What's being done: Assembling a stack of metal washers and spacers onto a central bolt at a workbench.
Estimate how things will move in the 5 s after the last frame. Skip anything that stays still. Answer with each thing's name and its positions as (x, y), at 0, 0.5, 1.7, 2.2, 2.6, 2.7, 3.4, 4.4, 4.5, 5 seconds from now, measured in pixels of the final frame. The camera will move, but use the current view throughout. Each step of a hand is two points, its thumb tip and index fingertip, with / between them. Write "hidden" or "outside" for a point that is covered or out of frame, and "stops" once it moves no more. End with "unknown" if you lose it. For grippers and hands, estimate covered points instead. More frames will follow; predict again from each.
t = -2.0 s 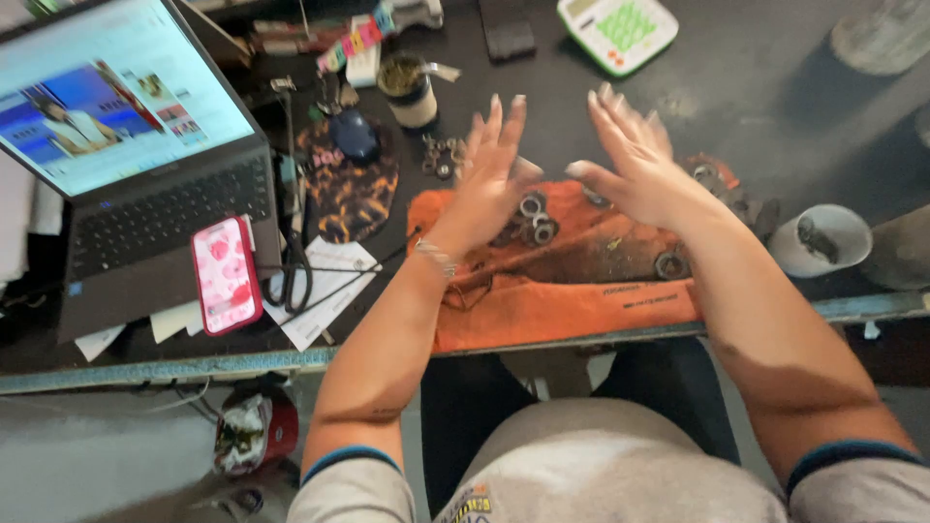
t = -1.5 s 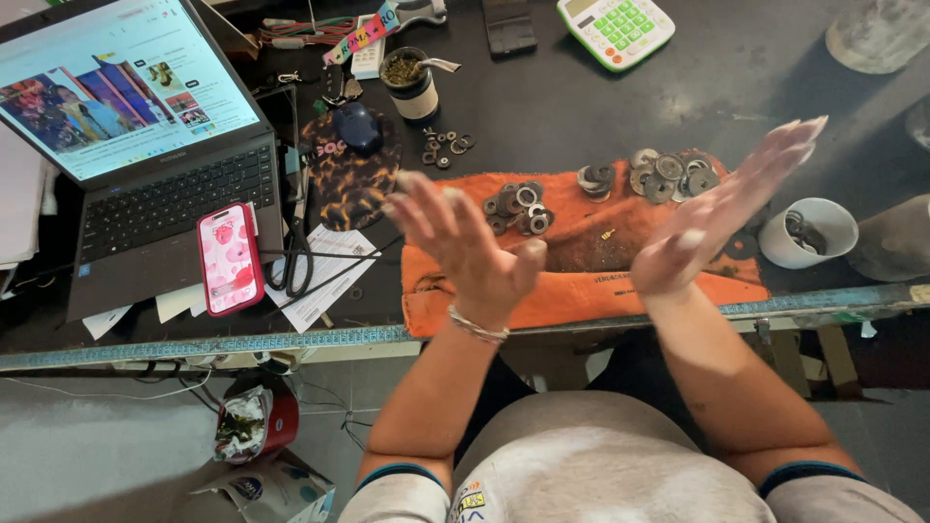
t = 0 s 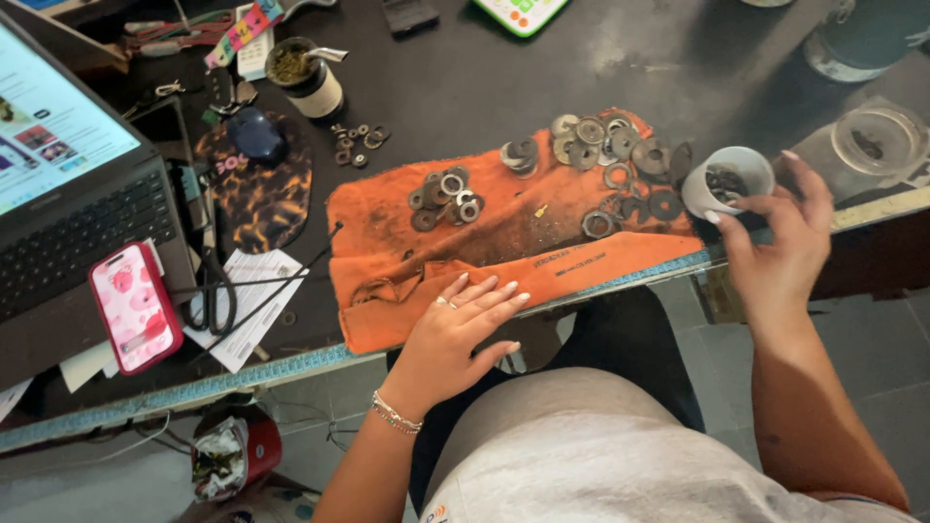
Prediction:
white plastic cup: (729, 183) (590, 230) (521, 222) stops
left hand: (516, 342)/(525, 297) (550, 307)/(541, 214) (525, 259)/(530, 184) (527, 268)/(532, 185) (526, 267)/(533, 187) (526, 267)/(533, 187) (525, 276)/(532, 176) (523, 271)/(533, 179) (522, 269)/(530, 184) (512, 233)/(514, 180)
right hand: (716, 211)/(739, 205) (597, 263)/(606, 250) (614, 206)/(610, 204) (633, 231)/(623, 205) (627, 190)/(635, 174) (630, 192)/(636, 173) (536, 236)/(541, 218) (619, 174)/(621, 176) (583, 191)/(584, 189) (662, 191)/(668, 177)

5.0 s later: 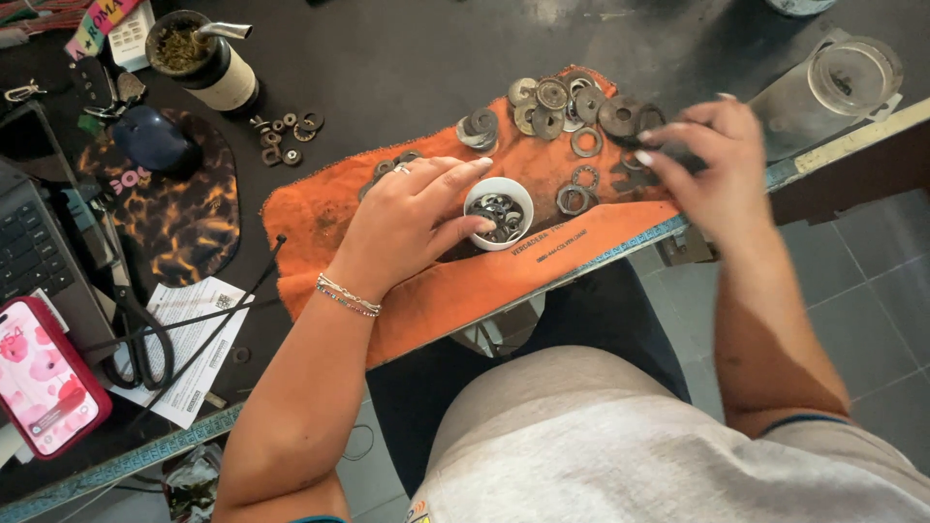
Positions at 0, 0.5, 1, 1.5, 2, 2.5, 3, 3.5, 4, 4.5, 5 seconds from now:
left hand: (489, 225)/(484, 164) (490, 216)/(490, 170) (486, 209)/(482, 169) (484, 207)/(482, 169) (494, 221)/(495, 171) (491, 215)/(494, 166) (486, 209)/(477, 152) (486, 210)/(481, 155) (482, 203)/(477, 154) (476, 197)/(482, 155) (494, 214)/(496, 176)
right hand: (639, 155)/(644, 139) (634, 163)/(638, 162) (626, 161)/(631, 156) (647, 158)/(639, 151) (553, 189)/(552, 182) (600, 195)/(603, 166) (571, 207)/(576, 181) (605, 242)/(609, 218) (601, 222)/(595, 212) (600, 204)/(597, 197) (570, 203)/(570, 192)

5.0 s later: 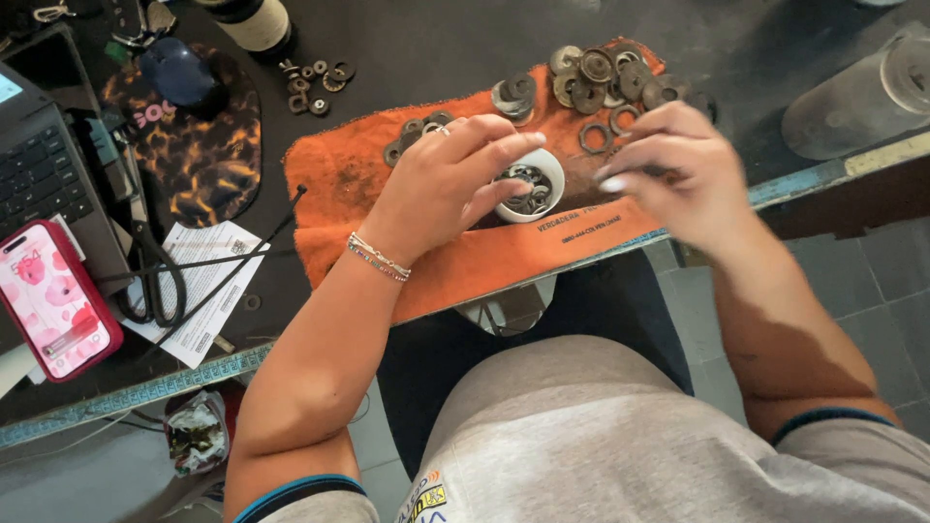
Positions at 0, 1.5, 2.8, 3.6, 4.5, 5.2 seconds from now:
left hand: (526, 182)/(533, 142) (516, 188)/(521, 137) (518, 187)/(526, 143) (511, 178)/(513, 131) (510, 177)/(512, 133) (495, 172)/(506, 105)
right hand: (604, 180)/(606, 169) (557, 172)/(561, 144) (678, 68)/(680, 46) (626, 102)/(651, 63) (626, 82)/(626, 64) (552, 144)/(548, 146)

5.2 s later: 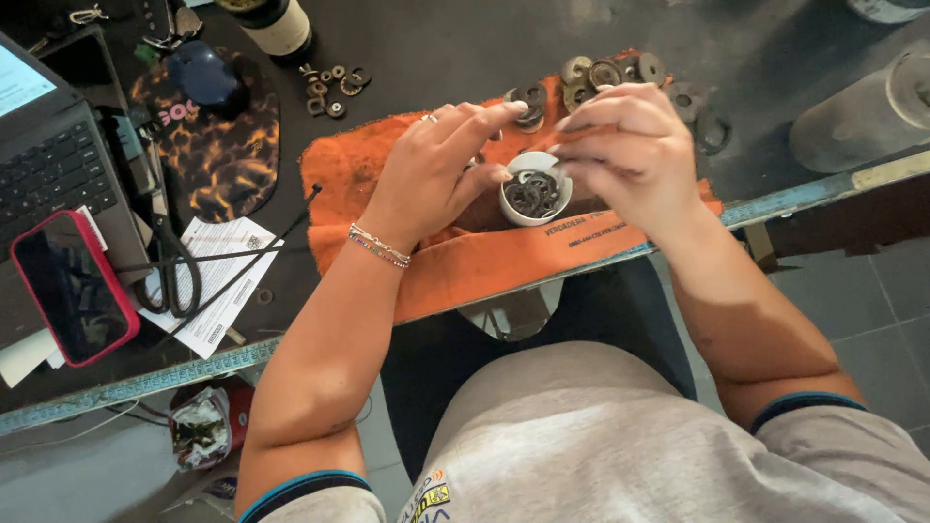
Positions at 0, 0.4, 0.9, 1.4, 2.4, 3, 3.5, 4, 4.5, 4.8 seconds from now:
white plastic cup: (535, 189) (535, 189) (535, 189) (535, 189) (535, 189) (535, 189) (535, 189) (546, 177) (550, 171) (547, 168)
thin silver ring: hidden (568, 161) (547, 157) (558, 149) (534, 174) (533, 181) (533, 181) hidden hidden hidden
left hand: (505, 174)/(517, 110) (459, 137)/(489, 80) (514, 151)/(512, 85) (513, 163)/(517, 95) (436, 87)/(435, 42) (454, 147)/(442, 61) (474, 139)/(457, 61) (496, 130)/(495, 75) (448, 183)/(451, 121) (421, 137)/(433, 93)
right hand: (561, 148)/(557, 150) (568, 137)/(565, 139) (549, 135)/(552, 138) (562, 128)/(561, 130) (550, 157)/(550, 151) (570, 147)/(548, 156) (541, 211)/(538, 127) (532, 223)/(547, 125) (530, 218)/(555, 111) (530, 213)/(554, 107)

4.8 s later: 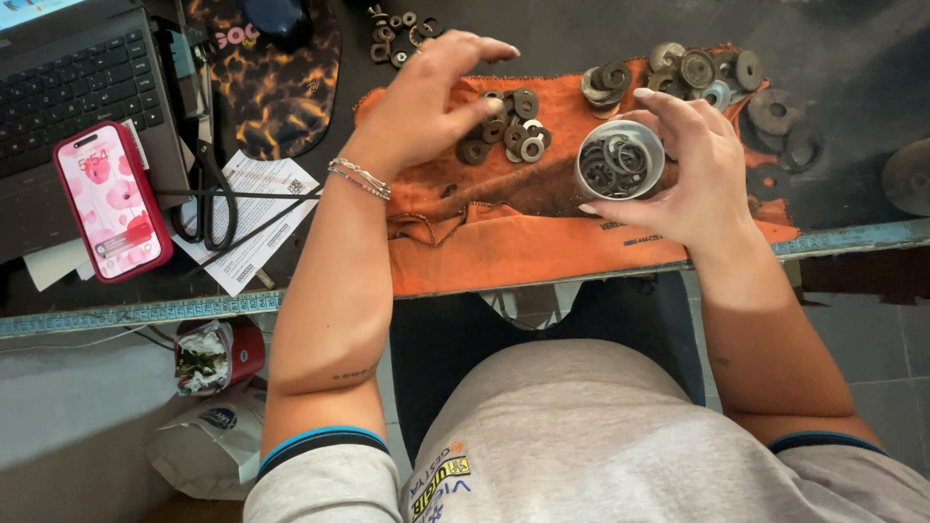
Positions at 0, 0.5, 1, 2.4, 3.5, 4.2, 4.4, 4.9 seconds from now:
white plastic cup: (619, 160) (618, 160) (780, 102) (607, 192) stops
left hand: (493, 105)/(516, 58) (471, 94)/(499, 28) (517, 108)/(535, 52) (497, 293)/(504, 254) (489, 294)/(493, 262) stops
right hand: (590, 205)/(644, 96) (591, 207)/(642, 96) (707, 135)/(890, 42) (685, 280)/(694, 255) (715, 184)/(731, 118) (733, 101)/(738, 64) (767, 95)/(771, 66) (749, 72)/(745, 51)

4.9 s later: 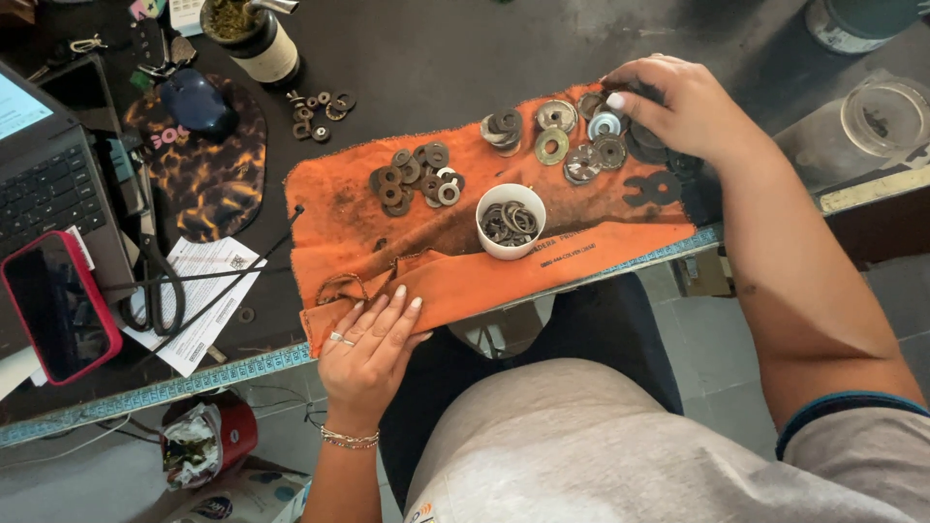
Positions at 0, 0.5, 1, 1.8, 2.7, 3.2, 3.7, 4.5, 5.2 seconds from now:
white plastic cup: (510, 221) (510, 221) (510, 221) (510, 221) (510, 221) (510, 221) (513, 255) (641, 37) (637, 30)
large black ring washer: hidden hidden hidden (688, 172) (508, 193) (505, 219) hidden hidden hidden
right hand: (616, 98)/(611, 81) (628, 83)/(621, 94) (586, 107)/(594, 92) (688, 169)/(696, 159) (503, 207)/(509, 168) (499, 280)/(502, 202) (500, 291)/(514, 201) (596, 61)/(610, 31) (550, 142)/(553, 108)

